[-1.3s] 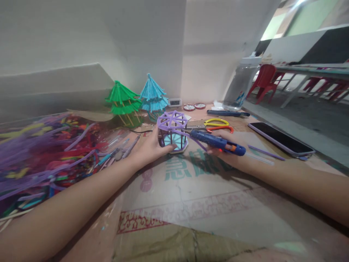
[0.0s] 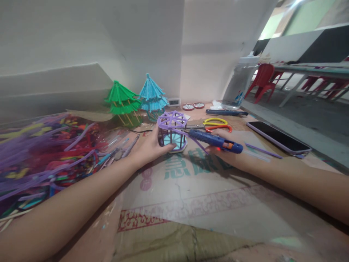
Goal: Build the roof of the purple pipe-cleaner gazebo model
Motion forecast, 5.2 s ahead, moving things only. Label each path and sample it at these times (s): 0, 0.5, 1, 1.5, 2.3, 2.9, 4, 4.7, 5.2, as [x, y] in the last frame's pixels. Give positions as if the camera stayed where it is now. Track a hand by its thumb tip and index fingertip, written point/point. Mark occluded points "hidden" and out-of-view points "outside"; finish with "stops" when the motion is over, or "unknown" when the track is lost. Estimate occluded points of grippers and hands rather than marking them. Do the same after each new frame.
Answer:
dark blue hot glue gun: [213, 140] [213, 141] [214, 140] [213, 139] [214, 140] [214, 139] [213, 138] [208, 111] [189, 107]
right hand: [204, 147]/[211, 146] [202, 146]/[210, 145] [203, 146]/[212, 146] [204, 146]/[211, 144] [204, 146]/[211, 144] [204, 145]/[211, 144] [204, 144]/[211, 144] [203, 115]/[203, 117] [187, 113]/[190, 113]

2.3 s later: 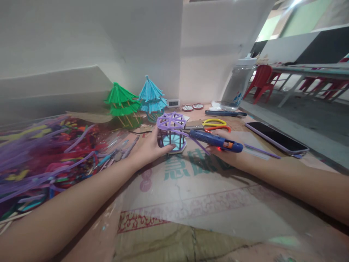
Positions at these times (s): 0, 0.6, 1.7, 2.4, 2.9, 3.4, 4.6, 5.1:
dark blue hot glue gun: [213, 140] [213, 140] [212, 139] [207, 112] [188, 108] [191, 109] stops
left hand: [175, 145]/[169, 125] [175, 145]/[170, 125] [175, 145]/[169, 121] [174, 146]/[172, 128] [175, 146]/[173, 128] [176, 147]/[167, 118] [175, 145]/[171, 127] [173, 146]/[171, 129]
right hand: [204, 147]/[210, 145] [203, 146]/[210, 145] [203, 145]/[210, 144] [202, 116]/[202, 118] [186, 114]/[189, 114] [200, 117]/[200, 116] [190, 146]/[186, 148] [190, 136]/[186, 139]

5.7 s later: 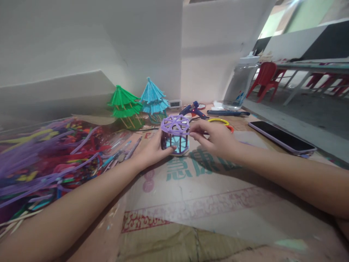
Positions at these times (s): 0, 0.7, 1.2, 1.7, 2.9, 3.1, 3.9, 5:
left hand: [175, 146]/[175, 132] [172, 141]/[161, 111] [175, 136]/[180, 128] [171, 137]/[179, 134] [170, 136]/[179, 135] [171, 134]/[179, 132] [173, 140]/[172, 137] [168, 136]/[175, 136]
right hand: [191, 134]/[190, 134] [187, 132]/[184, 127] [187, 131]/[182, 131] [187, 133]/[188, 140] [184, 141]/[185, 139] [185, 140]/[188, 144] [181, 143]/[184, 147] [180, 142]/[184, 149]

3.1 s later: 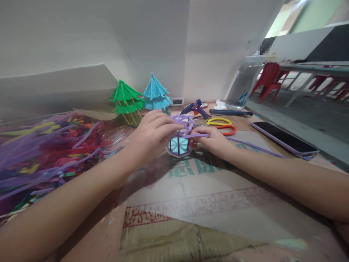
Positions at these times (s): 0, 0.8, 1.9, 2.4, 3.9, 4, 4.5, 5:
left hand: [175, 131]/[183, 129] [177, 138]/[176, 135] [172, 133]/[178, 133] [176, 138]/[180, 135] [168, 132]/[169, 131] stops
right hand: [188, 138]/[191, 142] [184, 141]/[187, 145] [184, 140]/[187, 147] [183, 141]/[187, 147] [187, 141]/[182, 133] [185, 145]/[183, 133] [189, 128]/[191, 136] [195, 128]/[198, 125]

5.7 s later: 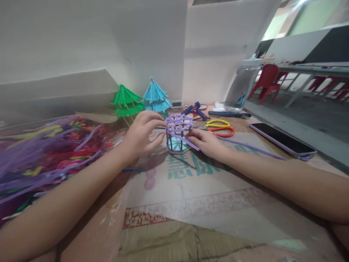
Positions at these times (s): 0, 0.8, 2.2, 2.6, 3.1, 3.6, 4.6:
dark blue hot glue gun: [194, 110] [194, 110] [194, 110] [193, 109] [219, 98] [213, 135] [211, 139]
left hand: [163, 132]/[167, 127] [166, 131]/[169, 130] [175, 145]/[172, 130] stops
right hand: [187, 138]/[186, 142] [185, 138]/[186, 143] [205, 116]/[204, 113] [194, 118]/[195, 115] [211, 106]/[210, 108] [204, 142]/[206, 139] [201, 146]/[207, 144]

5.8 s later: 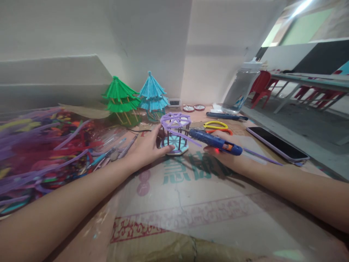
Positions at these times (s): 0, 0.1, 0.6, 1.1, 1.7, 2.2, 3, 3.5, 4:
dark blue hot glue gun: [214, 142] [214, 142] [214, 141] [214, 141] [216, 138] [201, 102] [191, 110] stops
left hand: [173, 146]/[167, 129] [173, 146]/[167, 130] [173, 145]/[167, 130] [173, 146]/[167, 129] [171, 142]/[166, 128] [172, 147]/[168, 127] [173, 148]/[162, 115] stops
right hand: [202, 147]/[209, 147] [202, 147]/[210, 147] [202, 146]/[210, 146] [202, 146]/[211, 145] [202, 142]/[208, 143] [197, 106]/[197, 111] [205, 115]/[208, 118] [184, 156]/[190, 148] [189, 154]/[193, 153]

